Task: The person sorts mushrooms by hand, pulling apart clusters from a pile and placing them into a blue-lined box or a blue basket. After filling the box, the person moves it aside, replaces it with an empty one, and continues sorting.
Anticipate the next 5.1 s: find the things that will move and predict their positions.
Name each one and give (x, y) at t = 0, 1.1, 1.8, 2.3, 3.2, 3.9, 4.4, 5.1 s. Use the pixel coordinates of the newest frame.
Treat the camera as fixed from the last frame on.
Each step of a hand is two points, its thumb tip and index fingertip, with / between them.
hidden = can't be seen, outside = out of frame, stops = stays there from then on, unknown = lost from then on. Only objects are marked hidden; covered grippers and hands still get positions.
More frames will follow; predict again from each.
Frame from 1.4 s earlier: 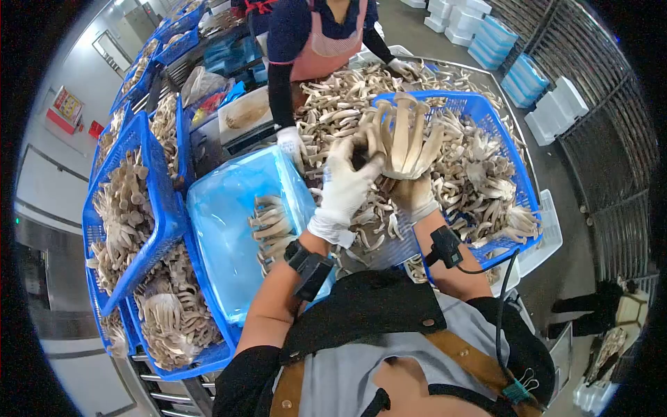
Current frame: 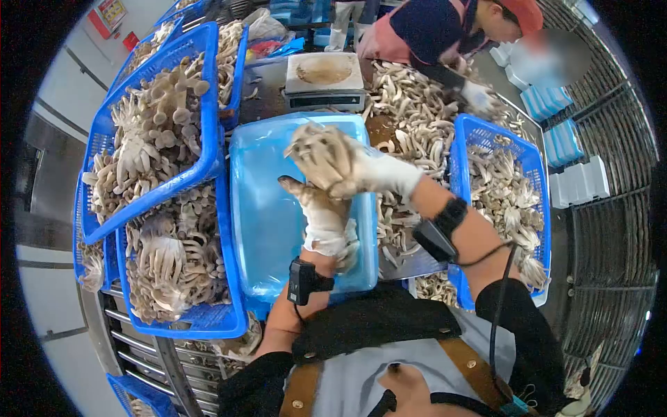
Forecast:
long-stemmed mushroom cluster: (322, 156) (325, 156) (272, 214) stops
blue-lined box: (302, 206) (302, 206) (327, 184) (355, 205) (310, 210) (303, 208) (328, 212) (322, 207)
small mushroom cluster: (532, 271) (532, 271) (532, 271) (532, 271) (532, 271) (543, 277) (528, 261) (465, 202)
left hand: (301, 174)/(320, 143) (296, 142)/(288, 142) (322, 165)/(310, 126) (306, 272)/(310, 235) (299, 199)/(293, 182) (319, 208)/(309, 177) (436, 273)/(436, 245) (436, 186)/(462, 186)
right hand: (334, 198)/(328, 136) (341, 161)/(332, 137) (396, 162)/(406, 153) (335, 137)/(330, 128) (399, 229)/(401, 206) (527, 267)/(530, 260) (543, 249)/(551, 230) (474, 240)/(475, 228)

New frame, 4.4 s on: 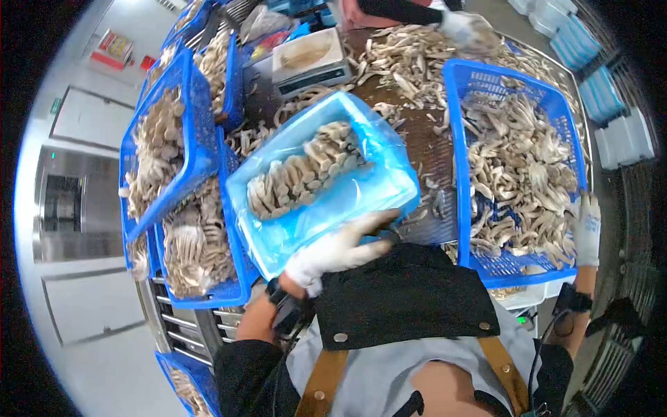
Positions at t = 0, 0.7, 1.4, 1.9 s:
small mushroom cluster: (548, 231) (393, 156) (403, 97) (411, 75)
left hand: (386, 243)/(393, 210) (366, 144)/(414, 137) (367, 90)/(403, 85) (379, 76)/(403, 66)
right hand: (572, 215)/(580, 190) (421, 202)/(416, 187) (412, 158)/(411, 141) (417, 110)/(427, 80)

